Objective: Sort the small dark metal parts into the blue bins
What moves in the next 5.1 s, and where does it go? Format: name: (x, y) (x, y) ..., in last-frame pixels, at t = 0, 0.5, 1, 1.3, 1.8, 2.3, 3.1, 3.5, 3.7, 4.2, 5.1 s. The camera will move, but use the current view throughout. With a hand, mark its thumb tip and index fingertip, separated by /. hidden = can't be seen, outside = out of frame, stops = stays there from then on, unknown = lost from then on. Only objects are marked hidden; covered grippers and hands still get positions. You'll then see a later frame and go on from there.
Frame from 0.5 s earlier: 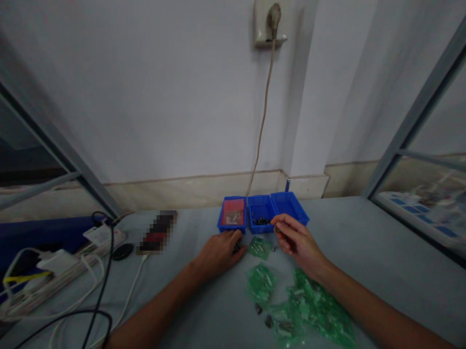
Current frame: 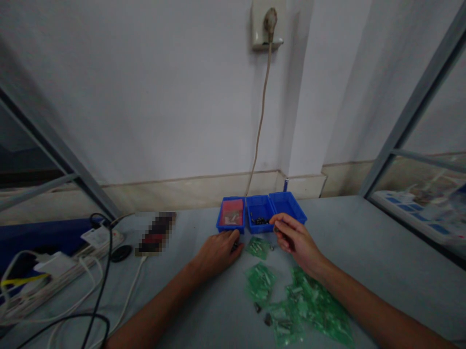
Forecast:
small dark metal nut: (273, 223) (274, 222) (273, 221) (275, 220) (268, 227) (277, 220) (270, 226) (270, 226) (271, 225) (278, 224) (267, 230)
right hand: (276, 221)/(272, 223) (276, 222)/(273, 221) (276, 221)/(272, 222) (278, 220)/(276, 221) (269, 230)/(268, 225) (277, 218)/(277, 229) (270, 228)/(274, 227) (269, 228)/(273, 226) (272, 225)/(272, 225) (277, 220)/(282, 238) (267, 233)/(269, 230)

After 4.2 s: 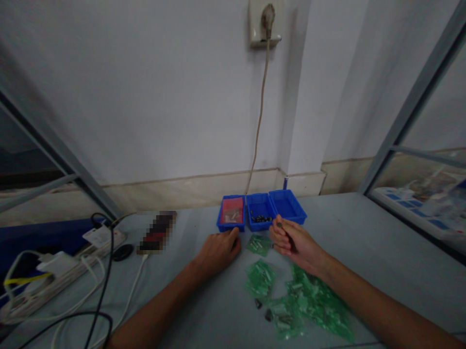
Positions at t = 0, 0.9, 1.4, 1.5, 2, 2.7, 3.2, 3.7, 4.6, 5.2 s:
small dark metal nut: (277, 221) (267, 228) (280, 221) (280, 221) (269, 226) (269, 227) (276, 224) (280, 221) (282, 225) (266, 222)
right hand: (277, 217)/(282, 235) (266, 230)/(268, 228) (278, 217)/(282, 233) (279, 216)/(281, 231) (269, 228)/(271, 226) (271, 227)/(268, 227) (276, 221)/(278, 231) (278, 216)/(287, 231) (278, 217)/(288, 234) (268, 220)/(268, 221)

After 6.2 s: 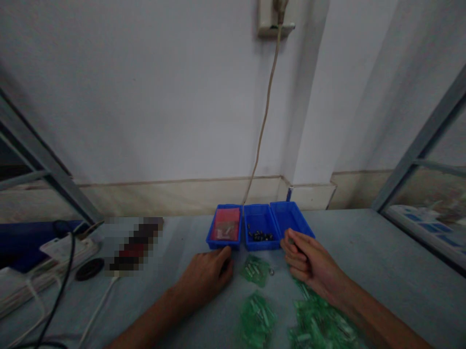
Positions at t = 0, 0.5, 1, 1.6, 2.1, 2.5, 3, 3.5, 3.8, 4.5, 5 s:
small dark metal nut: (288, 238) (283, 224) (281, 241) (279, 238) (289, 224) (287, 233) (285, 218) (275, 233) (269, 237) (283, 230) (269, 238)
right hand: (288, 233)/(294, 253) (285, 221)/(282, 230) (284, 241)/(282, 241) (281, 238)/(278, 239) (287, 218)/(293, 236) (287, 227)/(289, 244) (284, 211)/(283, 225) (277, 230)/(275, 232) (270, 240)/(272, 237) (283, 223)/(283, 240) (270, 241)/(273, 239)

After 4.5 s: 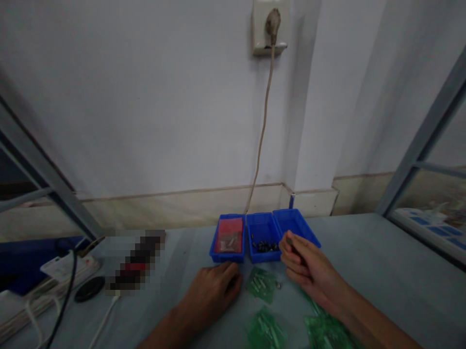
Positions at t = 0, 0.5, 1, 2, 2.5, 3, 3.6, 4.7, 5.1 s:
small dark metal nut: (288, 240) (274, 250) (284, 242) (282, 245) (280, 243) (275, 252) (289, 243) (273, 244) hidden
left hand: (238, 278)/(236, 283) (237, 278)/(237, 283) (236, 279)/(240, 281) (238, 280)/(242, 282) (236, 280)/(241, 282) (238, 282)/(242, 284) (238, 283)/(243, 283) (238, 279)/(245, 278) (238, 277)/(242, 275)
right hand: (287, 233)/(289, 251) (275, 253)/(278, 251) (284, 239)/(279, 246) (283, 240)/(279, 245) (282, 243)/(277, 240) (277, 255)/(277, 251) (285, 238)/(289, 257) (278, 248)/(273, 241) (276, 254)/(270, 242)

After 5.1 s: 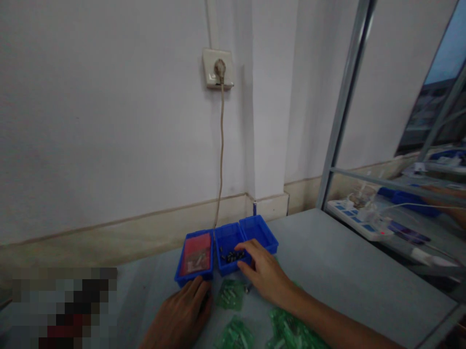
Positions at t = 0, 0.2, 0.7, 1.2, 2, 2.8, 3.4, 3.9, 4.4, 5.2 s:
small dark metal nut: (247, 290) hidden hidden hidden (242, 262) (246, 257) (245, 258) (241, 264) (251, 258) (251, 262)
right hand: (242, 263)/(236, 252) (235, 282)/(236, 276) (237, 297)/(239, 287) (245, 287)/(242, 289) (241, 260)/(243, 264) (246, 253)/(243, 259) (246, 254)/(244, 262) (245, 270)/(244, 262) (249, 254)/(254, 271) (247, 255)/(262, 274)

